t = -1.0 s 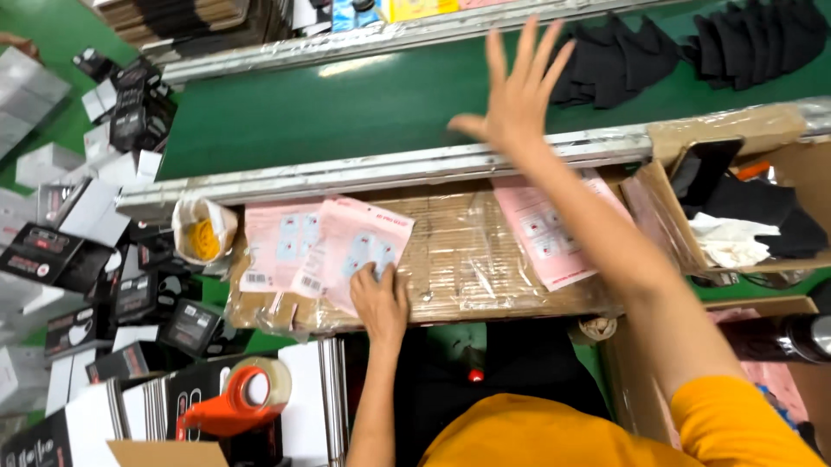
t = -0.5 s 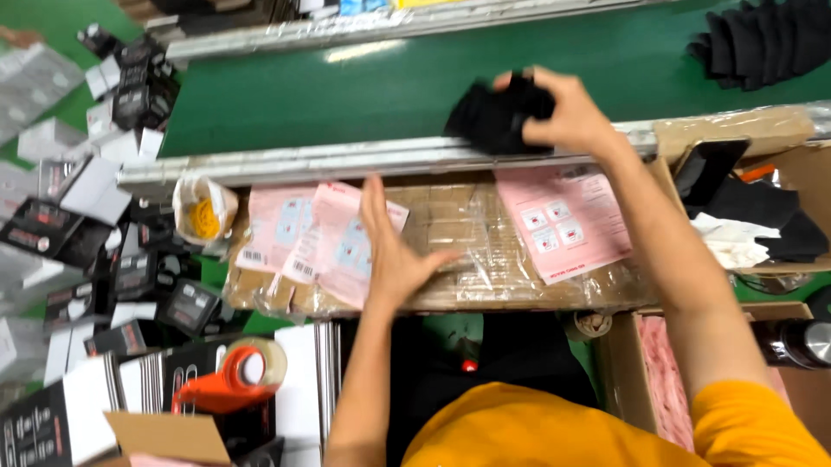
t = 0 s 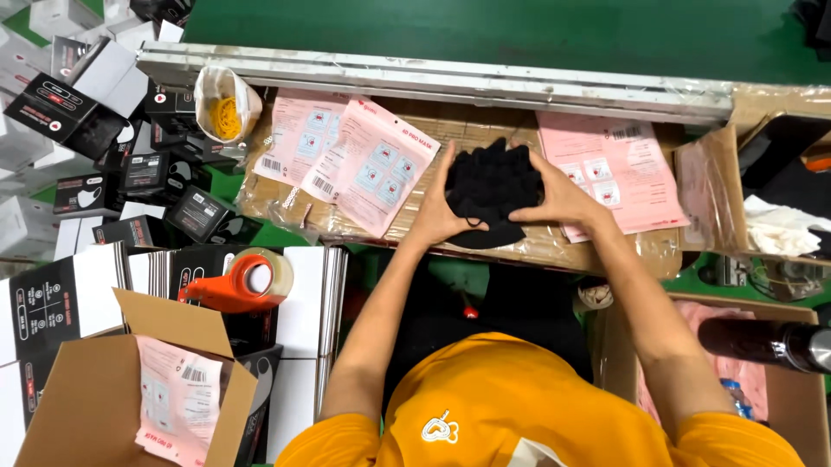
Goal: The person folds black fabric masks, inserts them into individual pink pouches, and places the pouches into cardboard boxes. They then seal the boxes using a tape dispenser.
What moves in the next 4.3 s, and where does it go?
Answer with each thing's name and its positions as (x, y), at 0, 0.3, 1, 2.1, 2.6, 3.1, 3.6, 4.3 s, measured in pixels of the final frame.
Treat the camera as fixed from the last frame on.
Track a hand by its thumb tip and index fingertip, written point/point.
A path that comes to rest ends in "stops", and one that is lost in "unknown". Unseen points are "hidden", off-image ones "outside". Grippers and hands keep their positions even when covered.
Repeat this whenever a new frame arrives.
stack of black fabric masks: (492, 192) (495, 191) (492, 187) (502, 180) (480, 190) (559, 224) (800, 237) (713, 210)
pink pouch: (610, 175) (610, 175) (610, 175) (610, 175) (610, 175) (610, 175) (600, 166) (623, 186)
left hand: (490, 221)/(455, 140) (493, 217)/(448, 150) (500, 217)/(456, 154) (433, 203)/(482, 170) (484, 211)/(459, 163) (535, 235)/(547, 220) (633, 227)/(632, 210) (654, 175)/(656, 170)
right hand: (511, 220)/(511, 143) (501, 222)/(519, 151) (495, 208)/(504, 175) (535, 161)/(553, 126) (496, 218)/(541, 128) (560, 236)/(567, 194) (736, 251)/(798, 227) (678, 215)/(700, 207)

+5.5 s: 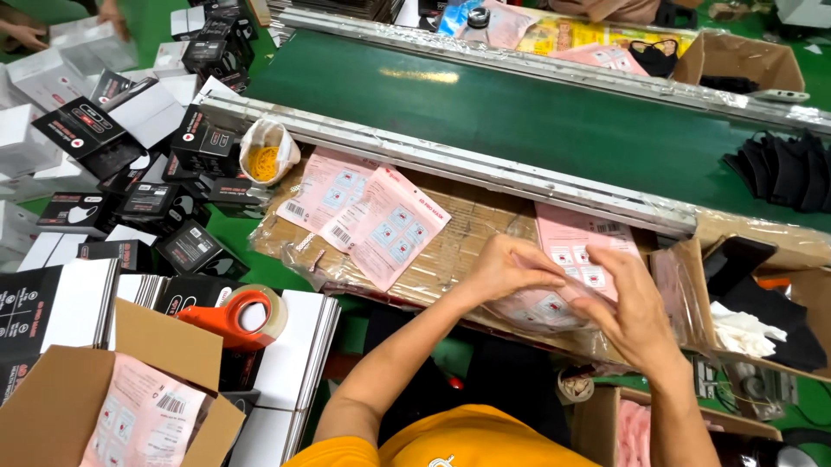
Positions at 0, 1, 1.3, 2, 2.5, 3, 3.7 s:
pink pouch: (548, 293) (495, 271) (453, 208) (420, 226) stops
stack of black fabric masks: (783, 170) (783, 170) (783, 170) (696, 133) (545, 208) (505, 270) (498, 258)
left hand: (559, 283)/(558, 269) (491, 223)/(491, 235) (477, 222)/(467, 195) (509, 258)/(508, 228) (512, 253)/(502, 203) (498, 301)/(465, 227) (489, 270)/(460, 215)
right hand: (574, 293)/(581, 263) (546, 264)/(556, 265) (491, 212)/(509, 180) (613, 135)/(666, 99) (554, 239)/(545, 186) (504, 302)/(513, 240) (513, 281)/(522, 254)

